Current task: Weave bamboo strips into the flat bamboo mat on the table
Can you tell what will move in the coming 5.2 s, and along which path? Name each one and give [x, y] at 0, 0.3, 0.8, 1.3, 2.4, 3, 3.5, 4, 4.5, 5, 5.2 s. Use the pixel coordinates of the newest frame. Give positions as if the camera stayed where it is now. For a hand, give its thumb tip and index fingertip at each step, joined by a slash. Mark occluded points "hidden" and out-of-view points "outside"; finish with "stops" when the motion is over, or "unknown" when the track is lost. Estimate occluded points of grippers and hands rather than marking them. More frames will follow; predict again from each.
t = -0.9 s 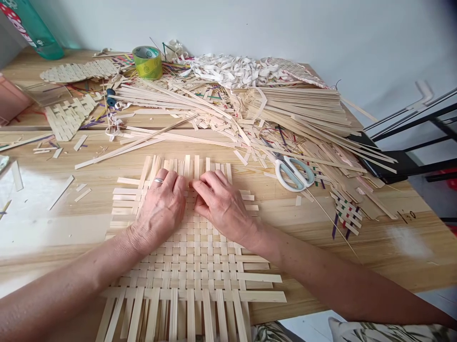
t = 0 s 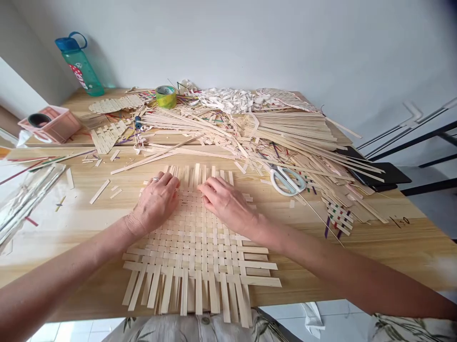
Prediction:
thin flat bamboo strip: [189, 193] [184, 195] [186, 194] [184, 194] [184, 195] [173, 194] [169, 193] [166, 190] stops
left hand: [172, 192]/[178, 190] [174, 194]/[181, 192] [176, 192]/[183, 197] [175, 192]/[183, 196] [176, 193]/[181, 199] [164, 194]/[162, 189] [163, 196]/[161, 190] [150, 185]/[145, 193] [147, 188]/[143, 196] stops
right hand: [209, 194]/[201, 196] [193, 195]/[189, 197] [191, 195]/[187, 196] [193, 195]/[185, 194] [192, 196]/[184, 200] [186, 198]/[176, 195] [176, 199]/[171, 194] [177, 199]/[167, 192] stops

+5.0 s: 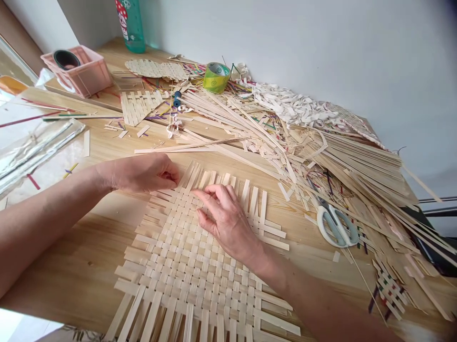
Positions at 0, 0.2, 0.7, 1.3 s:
thin flat bamboo strip: [191, 193] [193, 190] [200, 196] [201, 197]
left hand: [170, 183]/[163, 191] [169, 183]/[163, 190] [186, 197]/[193, 198] [186, 193]/[190, 201]
right hand: [203, 208]/[192, 193] [204, 206]/[194, 191] [203, 207]/[194, 196] [202, 206]/[197, 205]

